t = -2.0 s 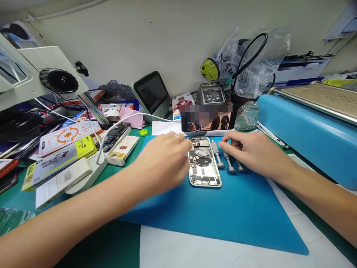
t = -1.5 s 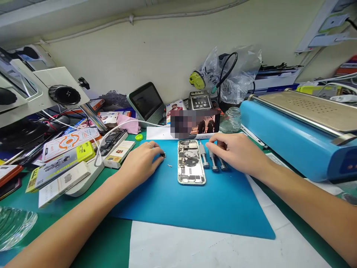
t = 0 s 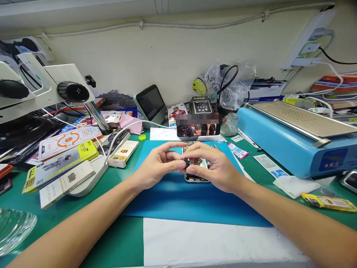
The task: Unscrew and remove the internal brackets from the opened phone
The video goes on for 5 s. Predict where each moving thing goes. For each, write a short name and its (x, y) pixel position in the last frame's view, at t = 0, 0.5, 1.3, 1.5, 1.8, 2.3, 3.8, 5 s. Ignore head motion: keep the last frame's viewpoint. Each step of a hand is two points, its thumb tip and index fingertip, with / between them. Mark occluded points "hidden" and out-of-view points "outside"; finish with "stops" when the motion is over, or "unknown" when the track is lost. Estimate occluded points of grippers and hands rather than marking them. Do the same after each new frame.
left hand: (190, 162)/(188, 147) (190, 162)/(184, 169) (189, 163)/(188, 172) (188, 159)/(182, 171) (189, 164)/(183, 173) (180, 157)/(178, 161) (178, 175)/(187, 178) (178, 177)/(185, 178)
right hand: (184, 167)/(179, 162) (188, 161)/(181, 159) (187, 163)/(179, 158) (187, 163)/(181, 158) (188, 165)/(179, 163) (191, 161)/(189, 162) (185, 171)/(186, 172) (186, 168)/(184, 170)

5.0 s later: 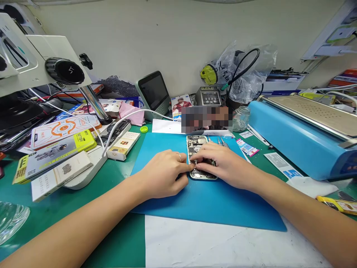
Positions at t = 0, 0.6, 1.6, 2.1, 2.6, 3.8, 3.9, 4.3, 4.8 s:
left hand: (183, 172)/(190, 174) (185, 173)/(189, 175) (190, 181)/(190, 167) (191, 180)/(190, 167) (191, 180)/(190, 167) (190, 180)/(190, 167) stops
right hand: (193, 164)/(190, 165) (196, 154)/(199, 154) (229, 162)/(226, 150) (226, 164)/(223, 153) unknown

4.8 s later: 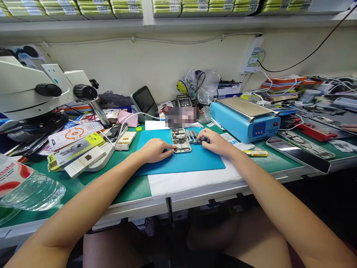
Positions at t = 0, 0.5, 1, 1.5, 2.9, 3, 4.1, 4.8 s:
left hand: (174, 155)/(173, 148) (173, 155)/(172, 148) (174, 155)/(173, 149) (174, 155)/(173, 149) (173, 146)/(173, 140) (175, 152)/(175, 145) (169, 140)/(167, 134) (167, 145)/(165, 143)

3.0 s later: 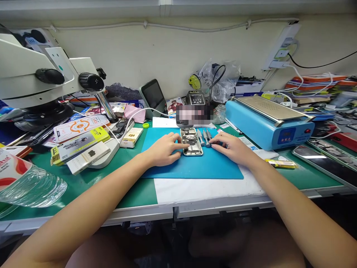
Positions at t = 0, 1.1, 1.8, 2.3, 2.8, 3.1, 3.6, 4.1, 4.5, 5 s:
small thin metal bracket: hidden hidden (177, 146) (182, 143) (190, 140) (193, 142) (185, 140) (190, 146) stops
left hand: (184, 155)/(185, 147) (178, 141)/(176, 134) (175, 146)/(173, 144) (176, 142)/(176, 146) (192, 135)/(188, 142) (195, 137)/(192, 145) (185, 137)/(185, 142) (187, 145)/(189, 146) stops
right hand: (209, 147)/(207, 141) (209, 145)/(207, 140) (211, 142)/(208, 140) (205, 145)/(200, 142) (193, 138)/(187, 135) (194, 141)/(190, 134) (198, 140)/(195, 139) (193, 144)/(187, 142) (192, 146)/(185, 143) (192, 146)/(189, 148)

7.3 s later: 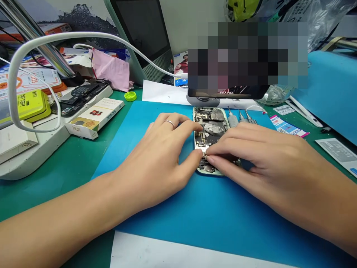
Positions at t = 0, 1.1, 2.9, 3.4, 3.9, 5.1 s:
gray precision screwdriver: (243, 120) (243, 120) hidden hidden (137, 117) hidden
left hand: (201, 147)/(203, 132) (204, 138)/(207, 149) unknown
right hand: (211, 151)/(211, 162) (248, 121)/(245, 134) unknown

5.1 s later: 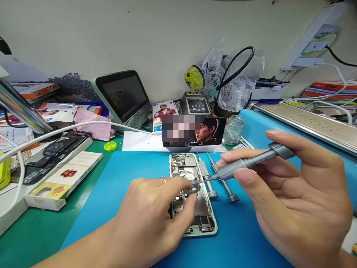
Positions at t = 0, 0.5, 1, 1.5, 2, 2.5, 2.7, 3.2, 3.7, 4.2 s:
gray precision screwdriver: (248, 163) (240, 172) (241, 171) (240, 169) (239, 168) (238, 168) (239, 167) (239, 168) (243, 168) (244, 168)
left hand: (190, 190)/(195, 192) (194, 192)/(196, 200) (192, 191)/(196, 199) (191, 190)/(198, 195) (192, 190)/(197, 196) (191, 190)/(198, 197) (191, 190)/(199, 195) stops
right hand: (235, 166)/(265, 131) (225, 175)/(255, 139) (223, 174)/(258, 140) (223, 169)/(256, 135) (227, 169)/(256, 131) (220, 168)/(249, 134) (222, 169)/(252, 133) (221, 171)/(253, 134) (223, 167)/(253, 132) (221, 171)/(246, 135)

